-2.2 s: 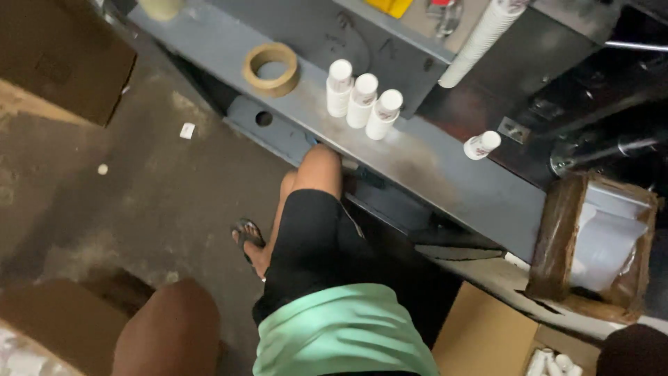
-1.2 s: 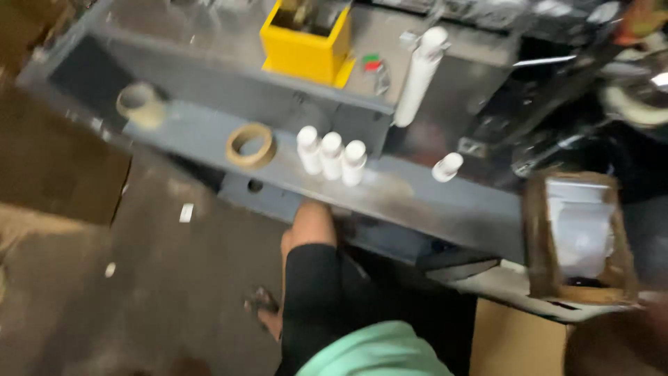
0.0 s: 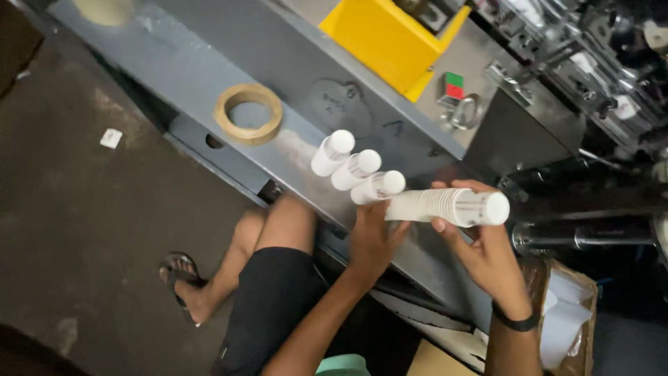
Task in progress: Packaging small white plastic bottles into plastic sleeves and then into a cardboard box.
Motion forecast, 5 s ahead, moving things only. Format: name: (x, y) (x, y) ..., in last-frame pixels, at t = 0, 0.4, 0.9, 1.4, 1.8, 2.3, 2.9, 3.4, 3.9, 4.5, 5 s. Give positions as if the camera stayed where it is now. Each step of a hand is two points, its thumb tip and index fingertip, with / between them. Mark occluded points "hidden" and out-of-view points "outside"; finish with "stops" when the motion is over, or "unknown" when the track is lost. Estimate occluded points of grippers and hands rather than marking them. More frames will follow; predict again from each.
stack of white paper cups: (433, 206) (405, 209) (395, 202) stops
short stack of white paper cups: hidden (511, 219) (435, 228) (407, 218) (397, 213) (397, 213) (397, 213) (397, 213) (397, 213) (404, 222) (383, 285)
small stack of a few white paper cups: (484, 208) (592, 232) (454, 231) (435, 197) stops
clear plastic sleeves: hidden hidden hidden hidden (569, 339) (584, 352) (604, 365) (432, 301) (349, 326) (415, 252) (399, 309)
left hand: (406, 225)/(386, 201) (414, 233)/(389, 211) (421, 244)/(407, 219) (410, 245)/(393, 225) (419, 253)/(409, 232) (577, 368)/(573, 328) (577, 362)/(572, 354) (411, 311)/(409, 314) (363, 361)/(356, 356) (398, 274)/(411, 263) (369, 302)/(372, 280)
right hand: (437, 222)/(455, 186) (448, 228)/(454, 202) (429, 242)/(462, 206) (480, 229)/(505, 209) (575, 338)/(579, 334) (608, 347)/(610, 339) (634, 368)/outside (405, 328)/(423, 300) (375, 365)/(379, 351) (436, 269)/(440, 257) (382, 337)/(380, 333)

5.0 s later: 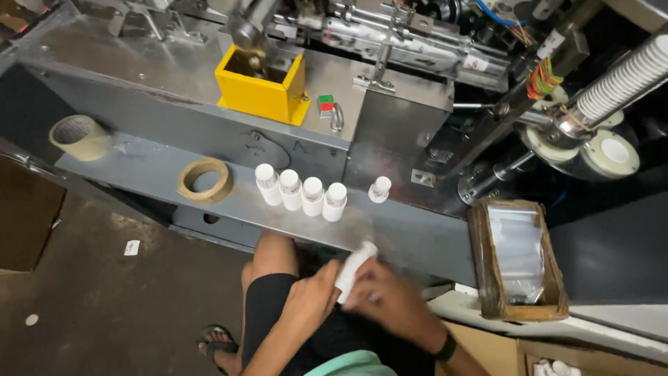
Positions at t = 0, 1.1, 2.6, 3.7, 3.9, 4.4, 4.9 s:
stack of white paper cups: (334, 203) (334, 203) (340, 203) (396, 332) hidden hidden hidden
short stack of white paper cups: (355, 270) outside hidden hidden hidden hidden hidden
clear plastic sleeves: (365, 282) (395, 318) (345, 205) (393, 323) (381, 310) (363, 292) (330, 232)
left hand: (343, 287)/(342, 269) (377, 319)/(390, 309) (334, 234)/(337, 221) (353, 326)/(364, 314) (377, 314)/(386, 316) (356, 306)/(346, 316) (317, 257)/(315, 251)
right hand: (350, 306)/(350, 304) (381, 363)/(374, 287) (361, 208)/(355, 201) (386, 364)/(365, 277) (375, 340)/(369, 283) (370, 319)/(373, 313) (330, 265)/(337, 250)

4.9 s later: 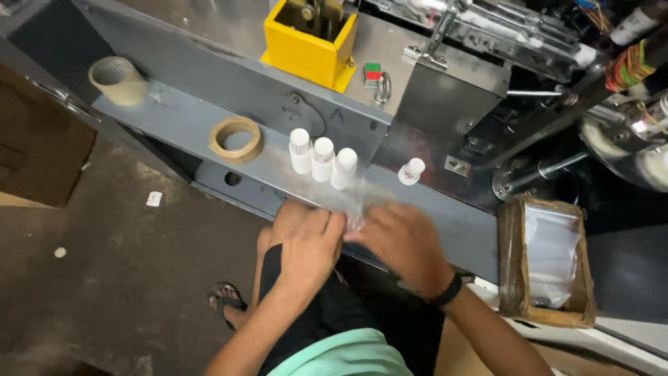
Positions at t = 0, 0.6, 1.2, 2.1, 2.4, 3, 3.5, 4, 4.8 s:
short stack of white paper cups: (343, 169) (347, 198) (344, 294) hidden hidden hidden hidden hidden hidden
stack of white printed paper cups: hidden hidden outside (453, 174) (362, 204) (433, 148) (356, 199) (317, 212) (342, 166)
short stack of white printed paper cups: hidden hidden hidden hidden hidden hidden hidden (373, 162) (402, 178)
clear plastic sleeves: (355, 207) (348, 192) (344, 299) hidden hidden hidden hidden hidden hidden
left hand: (338, 230)/(337, 224) (333, 237)/(334, 220) (349, 262)/(352, 248) (361, 246)/(356, 244) (300, 197)/(292, 162) (340, 215)/(340, 202) (331, 211)/(337, 210) (314, 214)/(311, 208) (330, 225)/(343, 216)
right hand: (352, 240)/(361, 226) (355, 228)/(358, 223) (357, 266)/(359, 253) (641, 81)/outside (397, 235)/(409, 177) (410, 168)/(426, 152) (352, 207)/(363, 170) (339, 186)/(360, 152) (374, 188)/(381, 179)

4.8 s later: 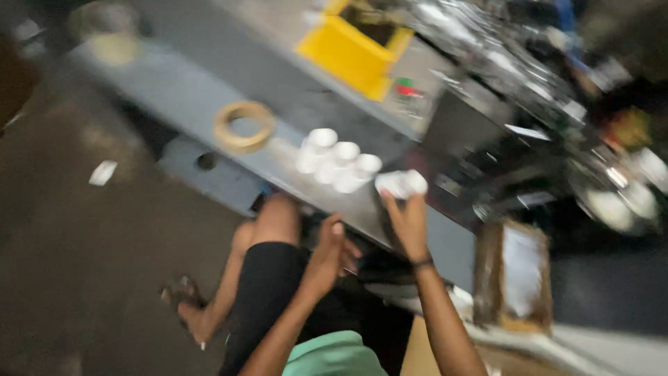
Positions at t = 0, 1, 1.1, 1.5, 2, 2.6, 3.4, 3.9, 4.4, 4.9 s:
stack of white printed paper cups: (357, 173) (357, 173) (357, 173) (357, 173) (357, 173) (357, 173) (350, 181) (351, 257) (322, 283) hidden
short stack of white printed paper cups: (401, 185) (397, 160) stops
clear plastic sleeves: hidden (559, 279) (559, 277) (529, 266) (398, 281) (364, 273) (355, 186) (382, 246) (440, 268) (368, 305)
left hand: (340, 226)/(346, 218) (487, 290)/(481, 255) (539, 310)/(538, 256) (485, 274)/(490, 270) (396, 269)/(386, 275) (343, 267)/(337, 268) (331, 213)/(340, 201) (347, 257)/(354, 239) (352, 316)/(366, 304) (375, 299)/(360, 306)
right hand: (382, 193)/(387, 185) (579, 273)/(583, 266) (573, 280)/(576, 271) (557, 255)/(569, 240) (386, 285)/(401, 264) (355, 283)/(358, 280) (375, 200)/(366, 184) (359, 253)/(357, 246) (413, 295)/(423, 244) (362, 329)/(371, 295)

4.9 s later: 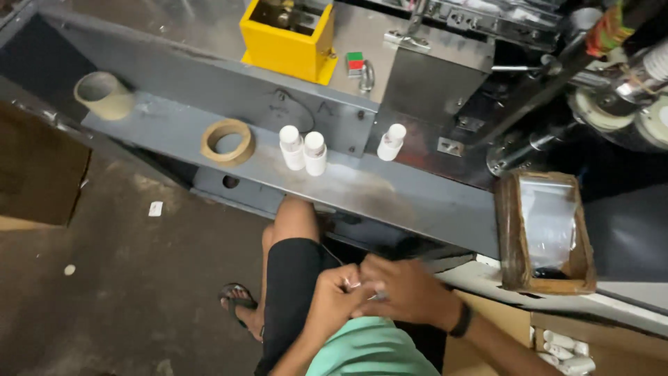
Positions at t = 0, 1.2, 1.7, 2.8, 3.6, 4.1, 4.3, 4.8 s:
short stack of white paper cups: (292, 147) (292, 147) (292, 147) (292, 147) (292, 147) (292, 147) (292, 147) (309, 158)
short stack of white paper cups: (315, 154) (315, 154) (328, 209) hidden hidden hidden hidden hidden
short stack of white printed paper cups: (391, 142) (391, 142) (391, 142) (391, 142) (391, 142) (389, 141) (364, 167) (331, 168)
small stack of white paper cups: outside outside outside outside (373, 186) (398, 122) (374, 153) (339, 156)
clear plastic sleeves: (365, 290) (333, 199) (355, 202) outside (416, 192) (377, 179) (365, 175) (342, 168)
left hand: (373, 283)/(360, 292) (322, 222)/(317, 213) (309, 232)/(311, 214) unknown
right hand: (359, 314)/(366, 280) (340, 212)/(332, 202) (322, 234)/(323, 226) outside (386, 206)/(390, 156) (383, 139)/(400, 119) (354, 168)/(370, 146) (316, 179)/(325, 147)

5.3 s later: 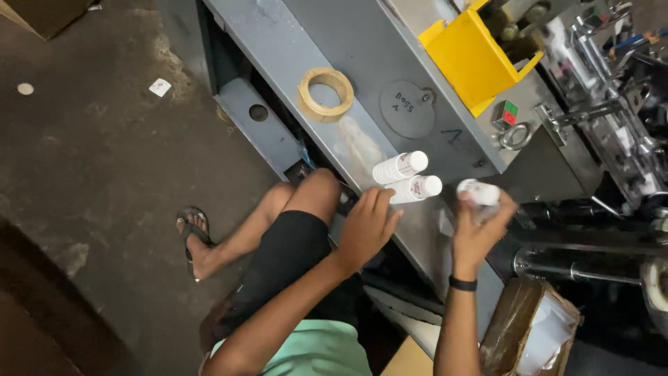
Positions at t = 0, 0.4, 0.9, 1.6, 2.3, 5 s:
short stack of white printed paper cups: (412, 189) (415, 192) (415, 192) (415, 192) (398, 250) hidden
small stack of white paper cups: (478, 193) (449, 202) stops
clear plastic sleeves: (475, 212) (421, 242) (348, 249) (381, 263) (415, 253) hidden
left hand: (400, 213)/(391, 192) (414, 248)/(404, 222) (311, 221)/(317, 232) (377, 278)/(374, 275) (376, 253)/(385, 237) (314, 275)/(313, 260)
right hand: (456, 196)/(480, 187) (414, 250)/(439, 221) (406, 279)/(409, 278) (384, 294)/(381, 281) (391, 279)/(394, 274) (501, 229)/(517, 212)

